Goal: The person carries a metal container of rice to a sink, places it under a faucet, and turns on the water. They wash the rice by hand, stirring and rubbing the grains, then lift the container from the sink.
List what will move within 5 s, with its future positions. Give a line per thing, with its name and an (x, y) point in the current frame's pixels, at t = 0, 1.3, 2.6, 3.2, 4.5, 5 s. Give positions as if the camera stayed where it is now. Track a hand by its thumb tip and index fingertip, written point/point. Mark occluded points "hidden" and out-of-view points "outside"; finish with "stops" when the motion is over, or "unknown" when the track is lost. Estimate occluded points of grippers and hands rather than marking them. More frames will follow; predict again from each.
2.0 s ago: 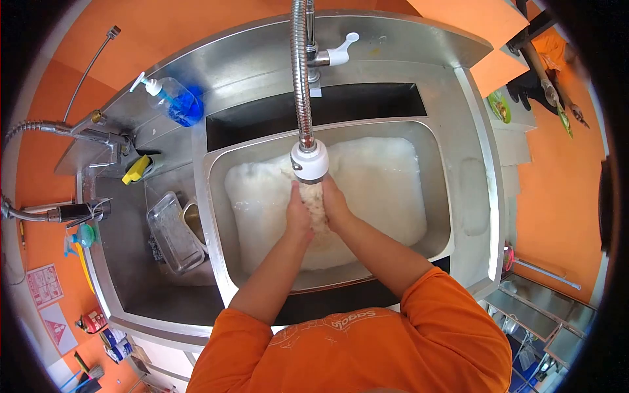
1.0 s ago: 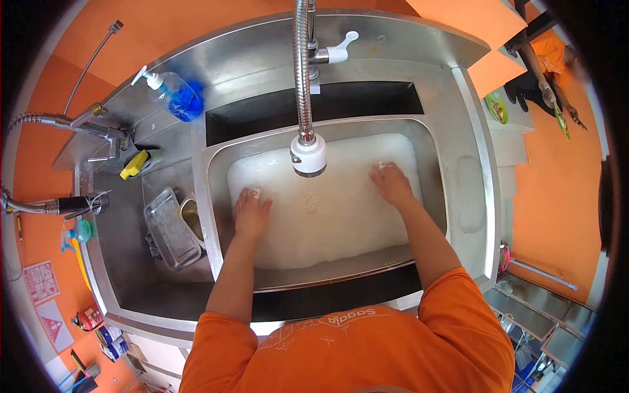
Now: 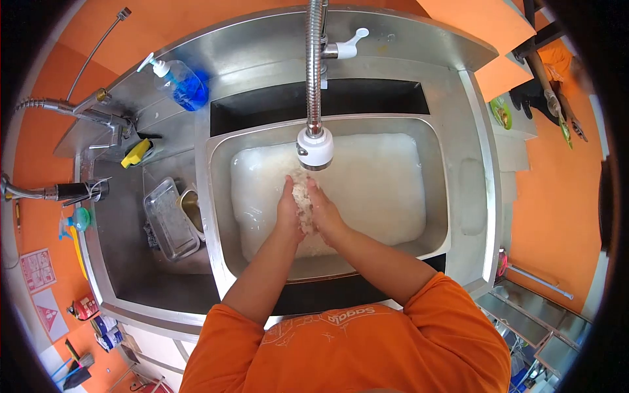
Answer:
white rice grains: (306, 199) (323, 199) (325, 198) (328, 202) (325, 196) (322, 199)
left hand: (291, 179)/(314, 180) (270, 167)/(254, 169) (291, 206)/(285, 188) (291, 228)/(273, 226) (284, 171)/(282, 166) (277, 173)/(261, 174)
right hand: (315, 179)/(308, 185) (345, 166)/(358, 166) (357, 184)/(365, 169) (367, 232)/(364, 220) (363, 152)/(366, 152) (340, 168)/(354, 159)

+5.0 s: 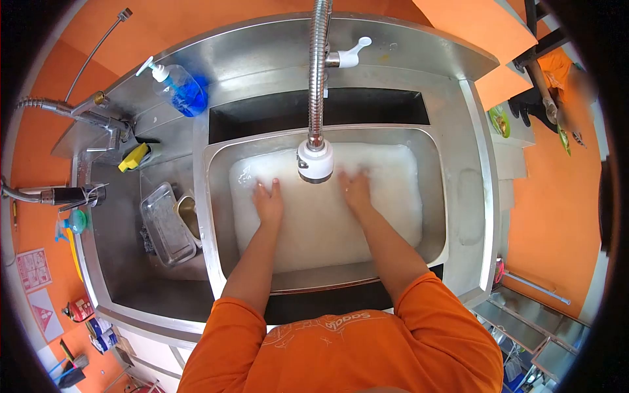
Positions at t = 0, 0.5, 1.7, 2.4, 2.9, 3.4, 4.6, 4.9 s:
left hand: (276, 182)/(259, 183) (297, 191)/(313, 189) (287, 237)/(267, 225) (291, 195)/(312, 198) (310, 184)/(312, 179) (269, 178)/(252, 181) (329, 209)/(321, 193) (315, 220)/(307, 211)
right hand: (339, 178)/(353, 168) (318, 183)/(311, 186) (371, 230)/(375, 223) (321, 192)/(310, 195) (332, 178)/(328, 172) (359, 164)/(374, 167) (308, 222)/(306, 200) (318, 267)/(305, 247)

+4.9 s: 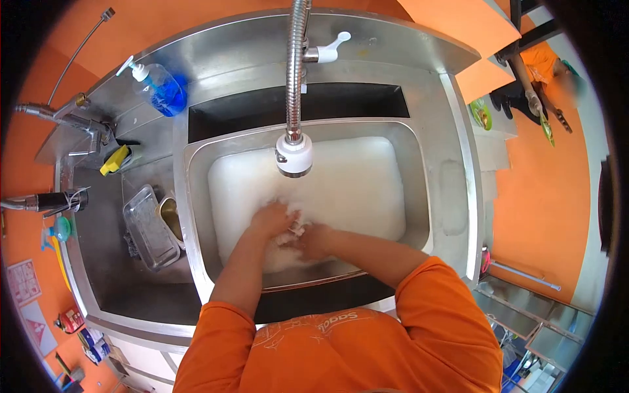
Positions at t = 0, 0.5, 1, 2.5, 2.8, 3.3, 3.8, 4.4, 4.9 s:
white rice grains: (300, 214) (305, 202) (306, 207) (304, 205) (309, 205) (313, 201) (305, 208) (310, 205) (311, 202)
left hand: (296, 216)/(288, 208) (243, 214)/(240, 212) (250, 224)/(240, 210) (264, 223)/(250, 205) (291, 233)/(280, 212) (298, 229)/(289, 198) (292, 242)/(288, 214) (292, 224)/(285, 213) (288, 238)/(264, 206)
right hand: (302, 263)/(288, 244) (343, 214)/(341, 199) (374, 208)/(378, 191) (334, 203)/(345, 180) (319, 217)/(324, 184) (319, 217)/(328, 185) (308, 246)/(305, 213) (319, 217)/(321, 209) (323, 219)/(343, 190)

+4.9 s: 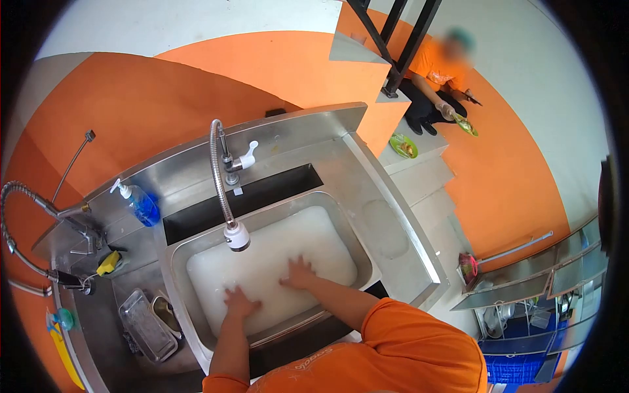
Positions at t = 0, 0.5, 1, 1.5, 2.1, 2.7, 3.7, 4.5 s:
white rice grains: (269, 273) (267, 286) (264, 284) (269, 277) (270, 271) (264, 274) (266, 276) (260, 275)
left hand: (260, 306)/(235, 286) (273, 299)/(264, 285) (257, 294)/(250, 284) (271, 314)/(260, 288) (243, 317)/(226, 304) (247, 278)/(262, 278) (241, 281)/(221, 280) (260, 281)/(253, 277)
right hand: (281, 283)/(291, 258) (274, 305)/(266, 287) (277, 285)/(276, 278) (282, 303)/(266, 285) (301, 284)/(313, 268) (248, 281)/(259, 276) (279, 258)/(296, 241) (265, 283)/(267, 274)

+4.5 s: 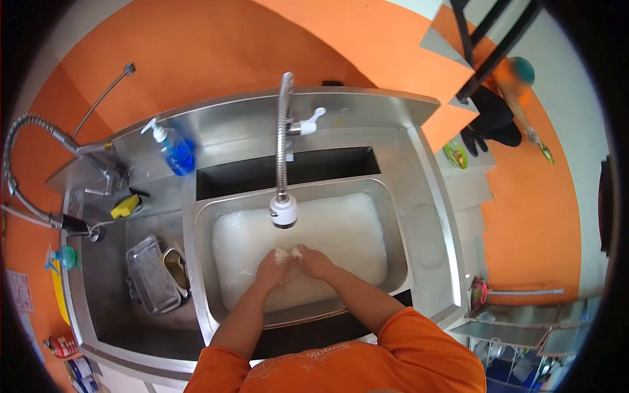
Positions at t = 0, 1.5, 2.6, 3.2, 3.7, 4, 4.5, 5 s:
white rice grains: (291, 253) (295, 259) (293, 254) (292, 254) (284, 252) (289, 256) (294, 269) (298, 260)
left hand: (290, 260)/(282, 253) (276, 281)/(261, 270) (256, 246)/(242, 236) (265, 222)/(254, 225) (275, 241)/(293, 243) (283, 243)/(293, 245) (286, 279)/(286, 253) (252, 272)/(246, 253)
right hand: (294, 263)/(297, 253) (315, 285)/(320, 263) (334, 216)/(341, 205) (298, 221)/(310, 216) (286, 241)/(286, 241) (292, 242)/(286, 249) (304, 287)/(294, 260) (338, 256)/(347, 240)

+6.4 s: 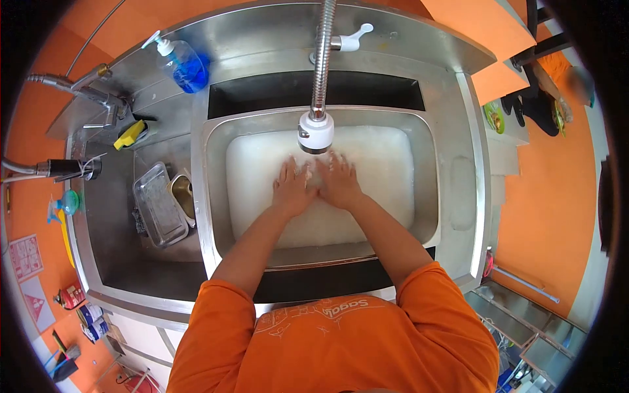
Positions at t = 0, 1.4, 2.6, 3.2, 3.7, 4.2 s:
left hand: (315, 187)/(303, 164) (298, 185)/(311, 188) (305, 191)/(298, 160) (303, 194)/(300, 165) (310, 187)/(300, 163) (303, 186)/(296, 165)
right hand: (320, 183)/(326, 158) (298, 195)/(311, 192) (311, 188)/(317, 160) (314, 186)/(324, 157) (313, 184)/(324, 153) (316, 179)/(315, 163)

